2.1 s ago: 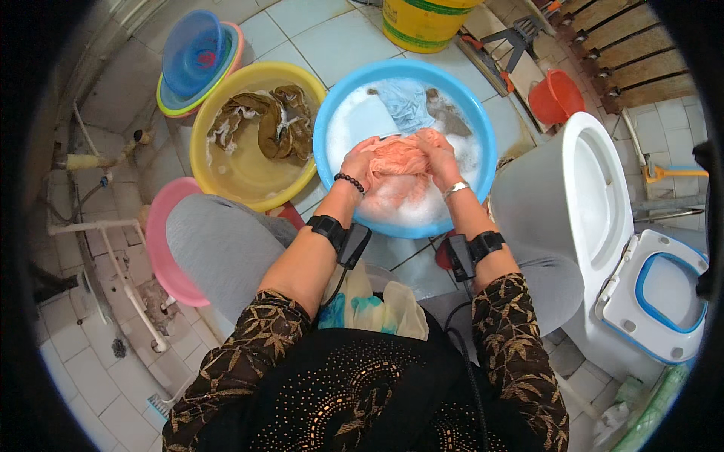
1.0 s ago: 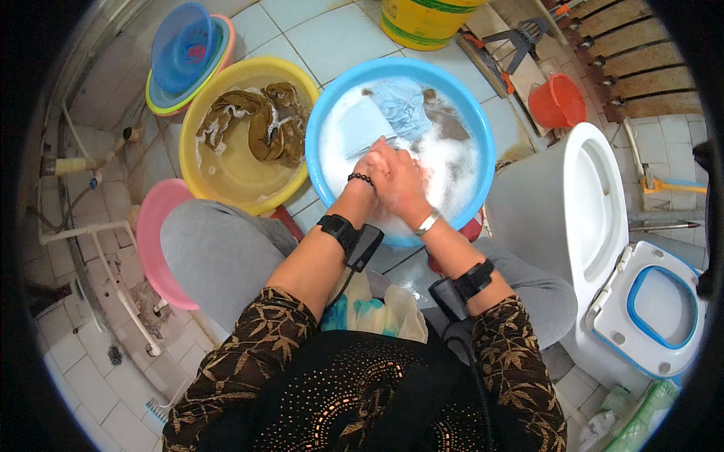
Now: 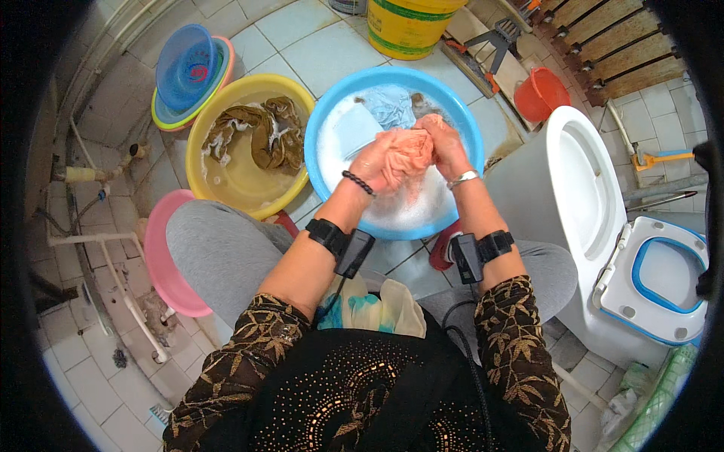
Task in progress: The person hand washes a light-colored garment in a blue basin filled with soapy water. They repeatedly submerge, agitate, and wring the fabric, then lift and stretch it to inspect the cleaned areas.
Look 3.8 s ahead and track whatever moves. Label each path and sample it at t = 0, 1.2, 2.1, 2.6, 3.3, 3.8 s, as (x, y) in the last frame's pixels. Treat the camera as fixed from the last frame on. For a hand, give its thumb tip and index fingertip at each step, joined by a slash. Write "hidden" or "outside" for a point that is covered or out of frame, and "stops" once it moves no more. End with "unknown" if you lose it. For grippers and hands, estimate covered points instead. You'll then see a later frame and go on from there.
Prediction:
peach-colored garment: (407, 158) (391, 179) (393, 189) (400, 155) (405, 184) (408, 166)
left hand: (398, 131)/(418, 141) (394, 143)/(406, 151) (390, 144)/(395, 148) (385, 119)/(400, 122) (401, 146)/(408, 157) (409, 135)/(418, 147)
right hand: (425, 121)/(421, 125) (399, 145)/(402, 156) (388, 148)/(390, 163) (405, 141)/(400, 126) (398, 153)/(399, 157) (413, 133)/(418, 132)

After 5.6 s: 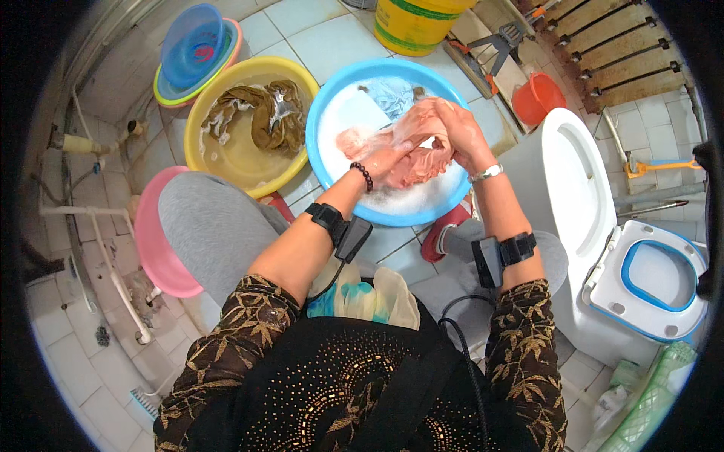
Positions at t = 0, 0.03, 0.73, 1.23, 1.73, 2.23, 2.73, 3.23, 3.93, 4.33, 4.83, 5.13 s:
peach-colored garment: (409, 148) (409, 146) (404, 132) (370, 146) (375, 144) (392, 145) (394, 137) (367, 147) (397, 156) (373, 161) (360, 162) (365, 160)
left hand: (404, 141)/(410, 138) (412, 141)/(422, 142) (335, 93)/(355, 85) (386, 141)/(397, 140) (396, 134)/(403, 136) (367, 110)/(376, 107) (359, 108)/(358, 111) (378, 130)/(386, 136) (370, 126)/(374, 122) (382, 174)/(384, 175) (371, 171)/(374, 177) (373, 164)/(378, 170)
right hand: (437, 103)/(424, 106) (438, 101)/(421, 103) (428, 133)/(423, 119) (393, 133)/(396, 138) (405, 134)/(404, 138) (411, 136)/(405, 143) (412, 128)/(418, 112) (388, 143)/(390, 154) (431, 136)/(421, 152) (401, 191)/(402, 169) (372, 154)/(377, 135) (401, 177)/(401, 166)

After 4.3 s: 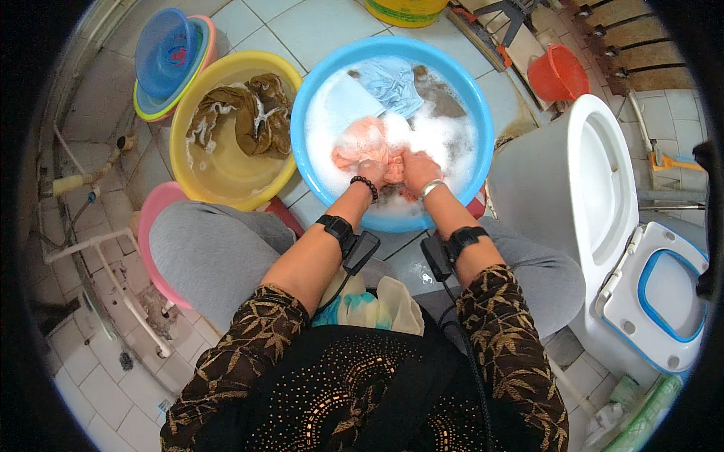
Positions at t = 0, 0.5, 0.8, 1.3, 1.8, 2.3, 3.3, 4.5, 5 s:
peach-colored garment: (374, 151) (360, 152) (365, 150) (378, 151) (370, 152) (385, 140) (371, 144) (383, 148) (375, 146)
left hand: (386, 165)/(388, 165) (374, 160)/(378, 166) (375, 154)/(381, 160) (397, 145)/(410, 148) (404, 144)/(412, 146) (352, 90)/(365, 91) (389, 131)/(389, 126) (396, 125)/(403, 129) (385, 138)/(390, 135)
right hand: (407, 185)/(407, 159) (373, 144)/(377, 122) (406, 169)/(405, 156) (384, 164)/(396, 160) (386, 147)/(391, 156) (400, 170)/(399, 168) (383, 143)/(387, 146) (391, 140)/(398, 150) (387, 145)/(395, 150)

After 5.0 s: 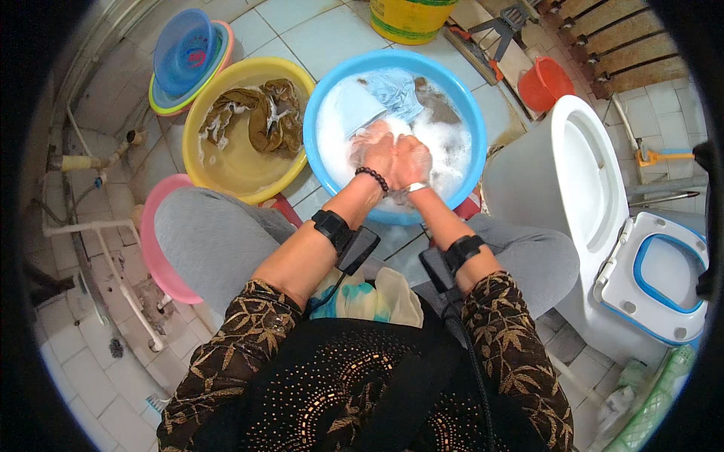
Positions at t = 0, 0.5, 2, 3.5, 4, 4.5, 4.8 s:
left hand: (388, 138)/(392, 137) (372, 150)/(378, 148) (390, 135)/(403, 134) (374, 153)/(379, 154) (377, 141)/(383, 145) (396, 144)/(408, 147) (401, 146)/(409, 148)
right hand: (390, 142)/(397, 149) (395, 174)/(404, 157) (391, 138)/(397, 136) (394, 178)/(404, 178) (371, 152)/(378, 153) (388, 160)/(393, 158) (399, 158)/(403, 147)

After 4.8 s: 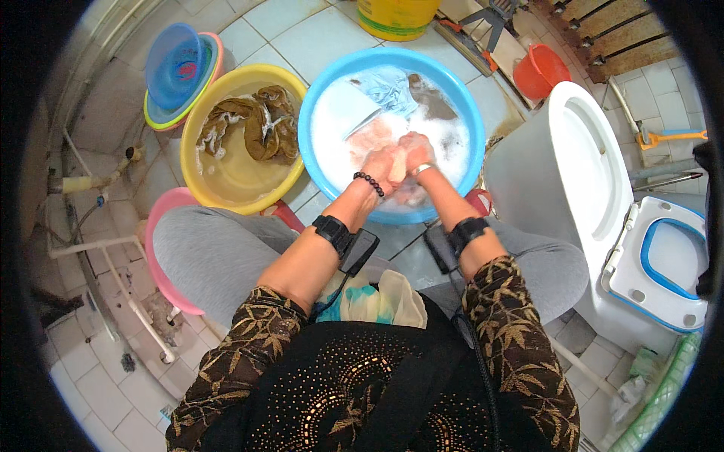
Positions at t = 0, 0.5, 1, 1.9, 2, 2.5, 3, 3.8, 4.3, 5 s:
peach-colored garment: (382, 147) (382, 140) (398, 159) (403, 141) (406, 142) (407, 141) (380, 145) (395, 144) (379, 147) (398, 142)
left hand: (397, 145)/(405, 147) (420, 159)/(415, 152) (362, 129)/(395, 130) (372, 102)/(376, 101) (378, 103)/(379, 101) (379, 108)/(391, 108) (405, 142)/(412, 150) (375, 122)/(389, 121) (395, 137)/(406, 140) (357, 106)/(369, 110)
right hand: (397, 158)/(400, 145) (400, 130)/(405, 119) (414, 165)/(409, 162) (433, 128)/(429, 126) (438, 122)/(434, 119) (437, 124)/(435, 122) (393, 139)/(399, 142) (418, 134)/(414, 124) (388, 139)/(394, 151) (420, 129)/(416, 139)

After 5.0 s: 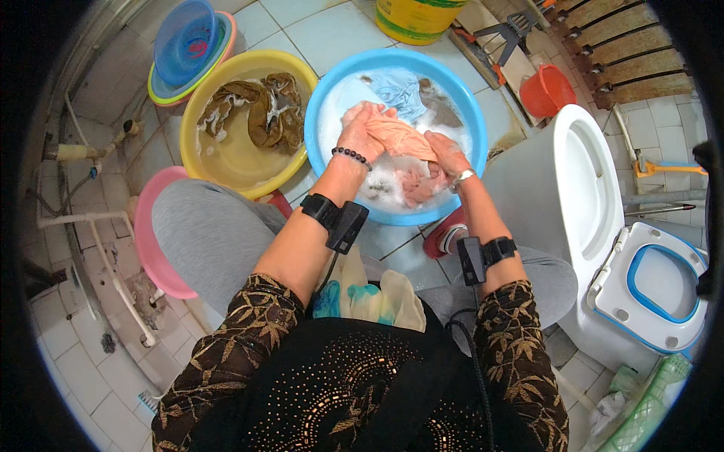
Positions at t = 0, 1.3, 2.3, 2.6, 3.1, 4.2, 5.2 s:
peach-colored garment: (403, 144) (395, 138) (373, 142) (383, 144) (372, 139) (371, 142) (390, 151)
left hand: (367, 104)/(378, 109) (381, 117)/(383, 114) (370, 142)/(379, 151) (412, 164)/(410, 164) (383, 143)/(400, 147) (372, 140)/(381, 147) (375, 134)/(387, 132)
right hand: (426, 134)/(421, 143) (419, 154)/(417, 152) (396, 158)/(396, 157) (393, 167)/(404, 166) (383, 154)/(384, 162) (376, 158)/(383, 154) (405, 146)/(416, 138)

